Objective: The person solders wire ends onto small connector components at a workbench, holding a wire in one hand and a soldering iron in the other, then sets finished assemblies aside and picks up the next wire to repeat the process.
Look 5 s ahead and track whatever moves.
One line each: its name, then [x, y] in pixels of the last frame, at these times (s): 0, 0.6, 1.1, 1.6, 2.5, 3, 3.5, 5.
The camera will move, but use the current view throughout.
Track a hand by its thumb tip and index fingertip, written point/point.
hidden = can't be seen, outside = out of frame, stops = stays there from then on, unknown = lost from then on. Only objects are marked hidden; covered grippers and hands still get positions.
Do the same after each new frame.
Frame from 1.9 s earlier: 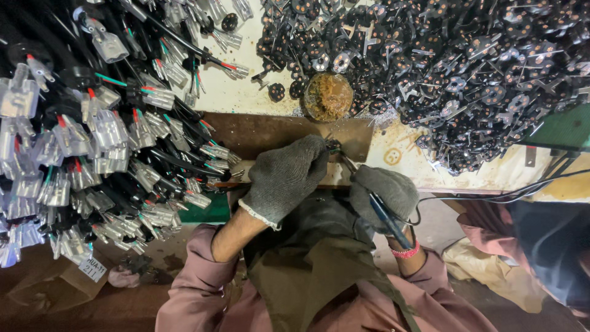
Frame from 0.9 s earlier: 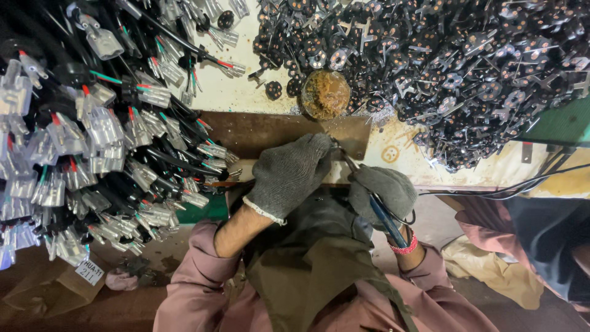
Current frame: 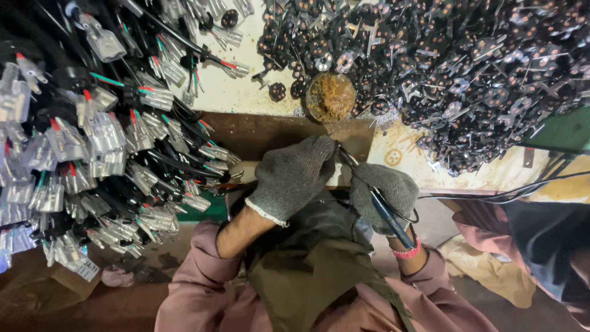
blue-handled soldering iron: [374, 196] [403, 191] [406, 234] [373, 207] [377, 191] [381, 187] [402, 183] [364, 187]
black cable with red and green wires: hidden hidden hidden hidden [318, 166] [322, 169] [283, 116] [329, 172]
small round black connector: [336, 145] [335, 148] [334, 156] [336, 155] [323, 141] [330, 145] [273, 79] [329, 152]
left hand: [331, 161]/[327, 151] [327, 164]/[323, 154] [331, 165]/[326, 158] [333, 162]/[323, 157] [322, 174]/[322, 166] [321, 174]/[323, 169] [305, 121]/[301, 116] [327, 178]/[327, 166]
right hand: [353, 189]/[364, 175] [377, 178]/[394, 161] [367, 181]/[384, 159] [339, 185]/[347, 173] [341, 180]/[349, 169] [348, 174]/[361, 164] [365, 166]/[396, 161] [333, 176]/[344, 151]

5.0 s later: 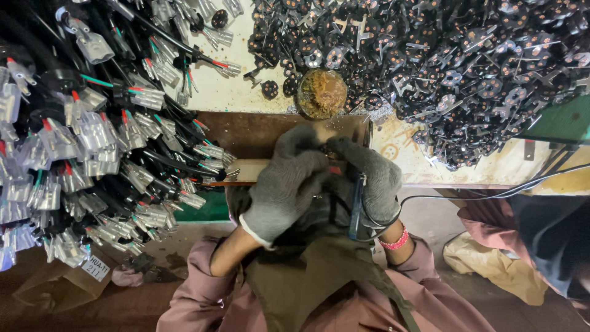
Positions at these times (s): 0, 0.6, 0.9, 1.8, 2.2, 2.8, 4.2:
blue-handled soldering iron: [360, 183] [369, 181] [370, 197] [360, 199] [365, 200] [362, 199] [395, 185]
left hand: [322, 174]/[322, 162] [319, 157]/[315, 152] [319, 156]/[315, 149] [325, 159]/[320, 150] stops
right hand: [329, 172]/[340, 146] [342, 176]/[354, 150] [349, 190]/[356, 174] [342, 198]/[348, 179] [348, 194]/[352, 176] [344, 194]/[350, 177] [365, 179]/[378, 166]

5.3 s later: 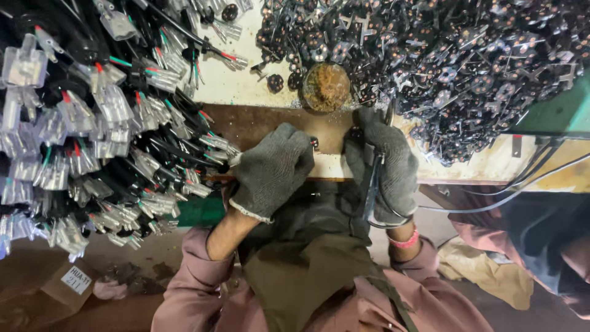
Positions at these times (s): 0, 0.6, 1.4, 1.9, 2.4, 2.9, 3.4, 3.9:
blue-handled soldering iron: [377, 166] [400, 173] [384, 175] [393, 205] [398, 164] [373, 185] [384, 177] [382, 193]
small round black connector: [314, 143] [313, 142] [326, 151] hidden hidden hidden hidden hidden
black cable with red and green wires: [186, 32] [186, 32] [186, 32] [186, 32] [175, 42] [322, 181] [326, 167] [324, 163]
left hand: [307, 145]/[301, 149] [308, 149]/[303, 148] [297, 177]/[294, 163] [390, 171]/[402, 153] [246, 143]/[234, 124] [321, 191]/[315, 183] [321, 177]/[322, 164] [319, 174]/[318, 160]
right hand: [347, 142]/[367, 129] [374, 161]/[384, 144] [364, 160]/[376, 151] [371, 150]/[384, 143] [381, 144]/[395, 143] [351, 171]/[364, 152] [339, 168]/[371, 151] [357, 170]/[352, 153]

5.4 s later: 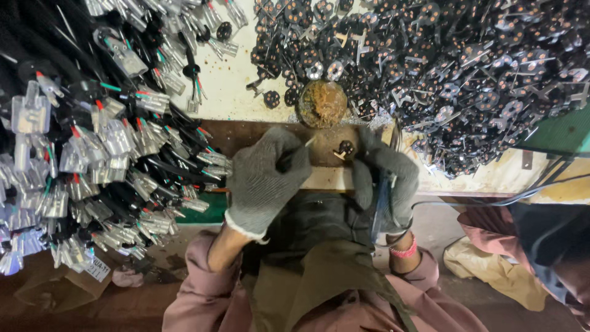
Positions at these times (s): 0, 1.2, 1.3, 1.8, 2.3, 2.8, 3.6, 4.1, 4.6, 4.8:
blue-handled soldering iron: [386, 183] [362, 204] [361, 203] [367, 199] [370, 201] [369, 198] [371, 200] [406, 196] [419, 218] [405, 209]
black cable with red and green wires: [288, 159] [246, 196] stops
small round black connector: [345, 148] [330, 149] [331, 149] [331, 150] [331, 150] [330, 148] [331, 149] [331, 149] [331, 157] [331, 156]
left hand: [310, 147]/[298, 147] [328, 163]/[320, 158] [328, 166]/[322, 160] [327, 168]/[325, 156] [327, 166]/[323, 154] [326, 166]/[324, 156] [328, 166]/[324, 157] [326, 161]/[323, 153] [328, 167]/[321, 162] [328, 166]/[321, 163]
right hand: [350, 163]/[374, 149] [343, 196]/[351, 182] [343, 196]/[351, 182] [344, 198]/[353, 179] [347, 196]/[354, 177] [345, 196]/[352, 179] [346, 194]/[354, 179] [372, 177]/[384, 165] [370, 183]/[380, 174] [366, 180]/[375, 171]

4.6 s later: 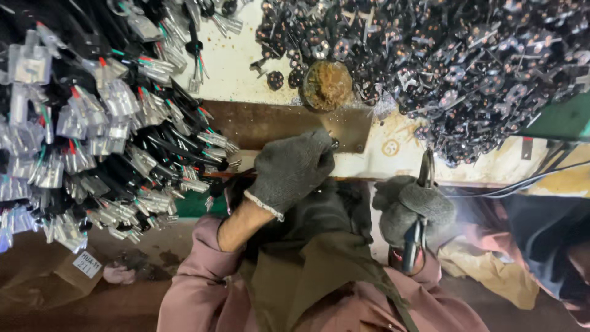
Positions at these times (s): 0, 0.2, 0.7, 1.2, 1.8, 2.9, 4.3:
blue-handled soldering iron: [420, 207] [406, 198] [378, 189] [377, 190] [383, 189] [382, 170] [378, 195]
black cable with red and green wires: [245, 176] [245, 175] [245, 175] [284, 170] [330, 164] [321, 158] [331, 158]
small round black connector: [333, 144] [333, 143] [332, 143] [333, 142] [332, 154] [326, 133] [329, 142]
left hand: [329, 154]/[323, 149] [330, 153]/[322, 150] [332, 155]/[323, 145] [332, 152]/[322, 145] [324, 176]/[327, 167] [324, 160]/[323, 151] [328, 165]/[327, 158]
right hand: [371, 172]/[381, 163] [367, 168]/[377, 160] [343, 171]/[351, 157] [341, 180]/[350, 165] [342, 176]/[351, 158] [344, 161]/[370, 140] [350, 164]/[355, 160]

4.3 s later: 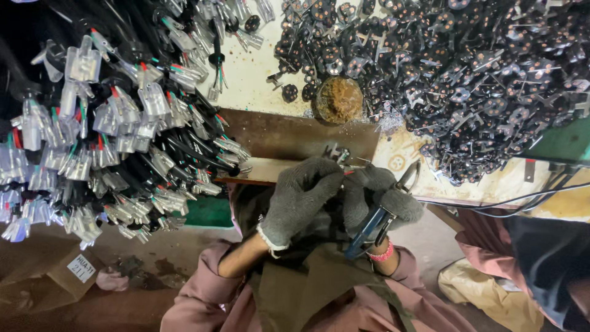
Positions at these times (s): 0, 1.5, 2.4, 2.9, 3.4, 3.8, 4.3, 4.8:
blue-handled soldering iron: [383, 210] [369, 190] [373, 205] [366, 207] [372, 206] stops
left hand: [336, 178]/[335, 171] [332, 169]/[331, 155] [332, 164]/[332, 151] stops
right hand: [356, 178]/[361, 174] [341, 171]/[354, 156] [352, 194]/[362, 180] [347, 195]/[357, 183] [350, 201]/[359, 185] stops

